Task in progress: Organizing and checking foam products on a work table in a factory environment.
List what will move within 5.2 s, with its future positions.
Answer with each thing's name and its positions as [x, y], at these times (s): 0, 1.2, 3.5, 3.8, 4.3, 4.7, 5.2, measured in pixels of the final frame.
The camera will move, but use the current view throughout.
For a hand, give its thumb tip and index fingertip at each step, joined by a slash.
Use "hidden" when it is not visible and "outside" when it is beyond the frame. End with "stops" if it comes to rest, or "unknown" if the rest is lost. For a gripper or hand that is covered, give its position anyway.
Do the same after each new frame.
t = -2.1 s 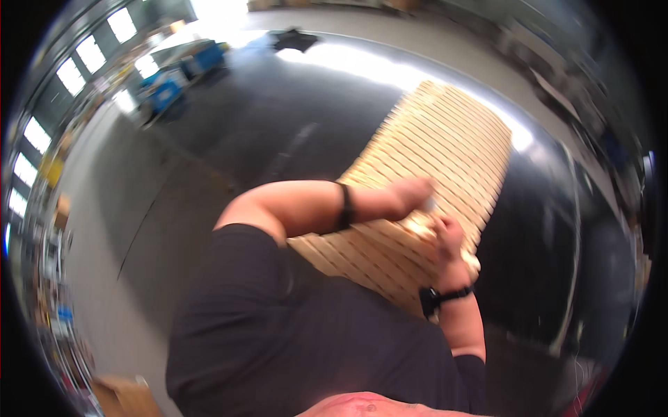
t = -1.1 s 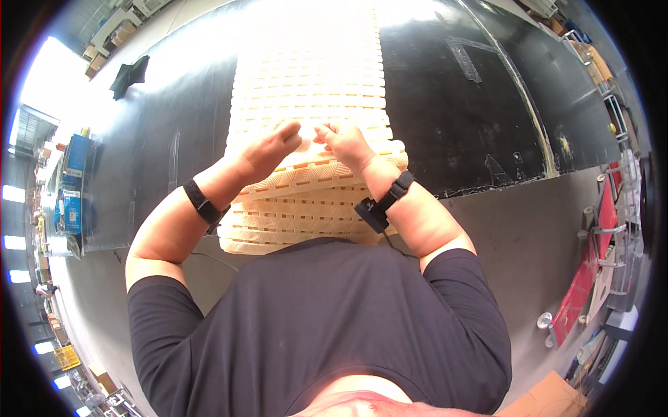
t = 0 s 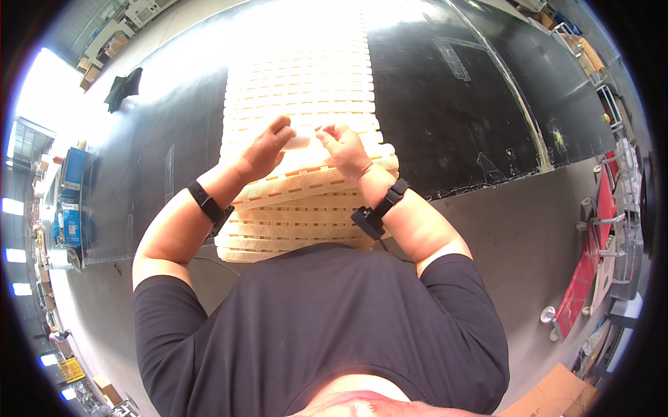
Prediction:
white roll of stretch film: [299, 140] [300, 122] [286, 138] [301, 143] [299, 147] [298, 151] [296, 155]
rolled beige slotted mat: [311, 177] [309, 176] [300, 169] [305, 175] [295, 151] [291, 167] [299, 159]
left hand: [283, 151]/[293, 136] [290, 117]/[294, 113] [305, 141]/[302, 122] [302, 139]/[296, 139] [294, 176]/[286, 141] [284, 194]/[289, 157] [299, 187]/[300, 151]
right hand: [316, 131]/[317, 133] [307, 145]/[306, 147] [327, 178]/[317, 157] [327, 181]/[317, 155] [325, 159]/[317, 118] [325, 177]/[324, 140] [344, 182]/[345, 127]

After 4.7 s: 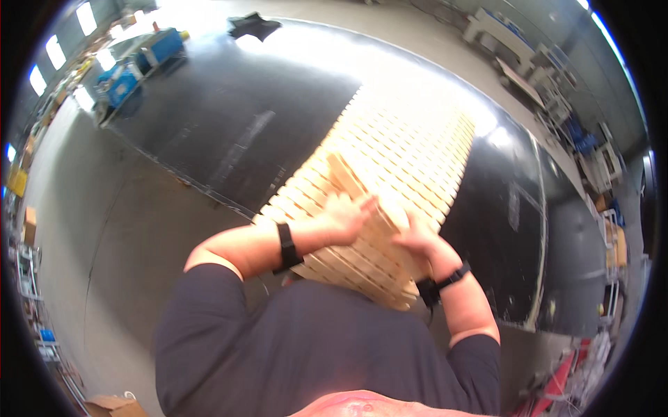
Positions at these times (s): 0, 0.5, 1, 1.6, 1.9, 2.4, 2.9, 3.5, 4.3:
white roll of stretch film: [387, 204] [390, 208] [382, 215] [373, 222] [361, 231] [366, 240] [395, 221] [333, 196] [249, 164]
rolled beige slotted mat: [376, 214] [387, 210] [385, 211] [406, 207] [397, 217] [400, 222] [426, 206] [447, 195] [485, 258]
left hand: [350, 228]/[372, 204] [365, 232]/[385, 206] [370, 237]/[391, 207] [379, 224]/[372, 189] [377, 223]/[365, 200] [386, 229]/[373, 211] [412, 208]/[406, 210] [258, 169]/[261, 166] [264, 250]/[264, 226]
right hand: [388, 238]/[401, 210] [394, 250]/[421, 211] [389, 261]/[415, 219] [407, 238]/[426, 204] [420, 226]/[437, 208] [420, 243]/[442, 212] [407, 196]/[424, 187] [441, 215]/[461, 191] [433, 263]/[457, 244]

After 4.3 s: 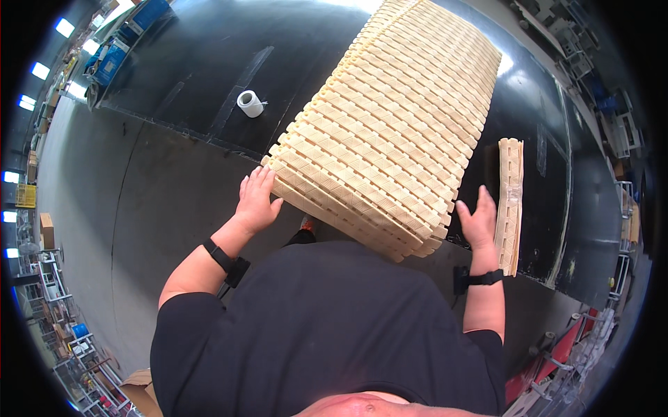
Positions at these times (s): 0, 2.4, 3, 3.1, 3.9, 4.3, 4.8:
beige slotted suction-cup mat: [391, 120] [338, 43] [437, 51] [416, 93] [421, 105] [399, 125] [401, 121]
right hand: [460, 204]/[486, 184] [570, 124]/[551, 121] [505, 88]/[506, 93] [484, 113]/[501, 115] [506, 141]/[499, 128] [446, 203]/[472, 194] [415, 205]/[418, 205]

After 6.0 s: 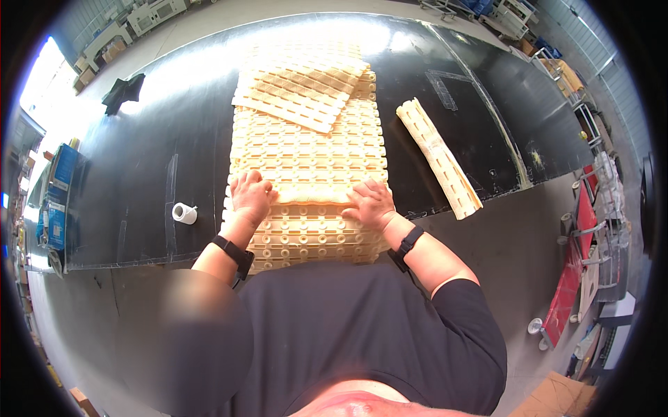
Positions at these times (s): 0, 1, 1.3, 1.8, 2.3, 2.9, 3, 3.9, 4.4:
beige slotted suction-cup mat: [308, 141] [312, 128] [312, 121] [315, 109] [308, 111] [306, 171] [307, 177] [316, 154] [310, 172]
left hand: [274, 190]/[269, 188] [284, 180]/[280, 173] [284, 159]/[280, 154] [284, 144]/[282, 138] [285, 159]/[284, 135] [280, 242]/[277, 216] [280, 245]/[281, 214] [284, 44]/[284, 23] [288, 221]/[275, 192]
right hand: [348, 201]/[353, 198] [350, 187]/[350, 176] [351, 156]/[356, 152] [352, 142]/[355, 139] [348, 151]/[347, 132] [351, 218]/[348, 213] [351, 227]/[348, 222] [350, 231]/[344, 219] [361, 216]/[351, 199]

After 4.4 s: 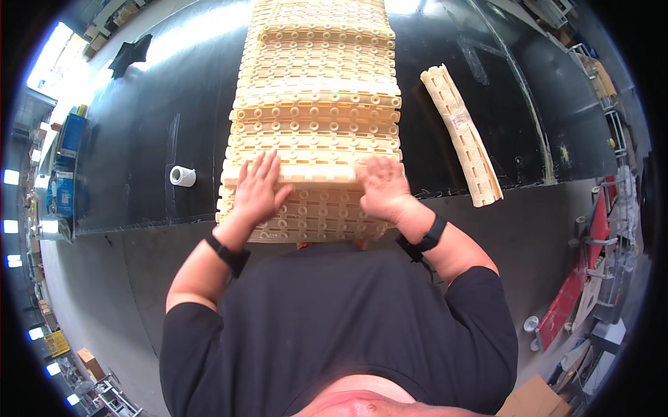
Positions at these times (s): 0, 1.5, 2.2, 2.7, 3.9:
beige slotted suction-cup mat: [315, 136] [320, 135] [329, 101] [325, 84] [311, 133]
left hand: [288, 188]/[276, 156] [265, 165]/[251, 141] [312, 141]/[302, 105] [317, 105]/[313, 69] [248, 146]/[235, 133]
right hand: [369, 189]/[360, 169] [390, 172]/[420, 146] [394, 118]/[398, 124] [392, 86]/[399, 88] [394, 141]/[399, 125]

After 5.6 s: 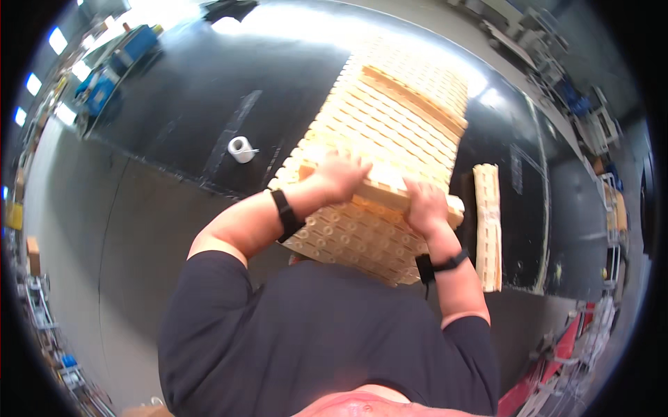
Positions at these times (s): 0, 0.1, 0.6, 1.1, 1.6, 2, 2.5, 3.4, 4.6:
white roll of stretch film: [241, 149] [241, 149] [243, 150] [322, 146] [373, 172] [377, 157] [373, 150] [374, 152] [349, 208]
beige slotted suction-cup mat: [381, 182] [363, 208] [363, 209] [371, 204] [377, 204] [372, 206] [374, 209] [374, 179] [372, 178]
left hand: [348, 190]/[361, 172] [333, 223]/[348, 198] [237, 137]/[239, 122] [311, 143]/[327, 139] [370, 169]/[374, 169] [359, 134]/[367, 125] [363, 150]/[369, 145] [334, 193]/[347, 153] [346, 219]/[353, 180]
right hand: [412, 206]/[405, 183] [396, 232]/[388, 208] [365, 225]/[378, 196] [375, 207]/[389, 180] [383, 201]/[385, 198] [377, 204]/[378, 205] [375, 210]/[376, 204] [384, 183]/[390, 166] [383, 206]/[391, 170]

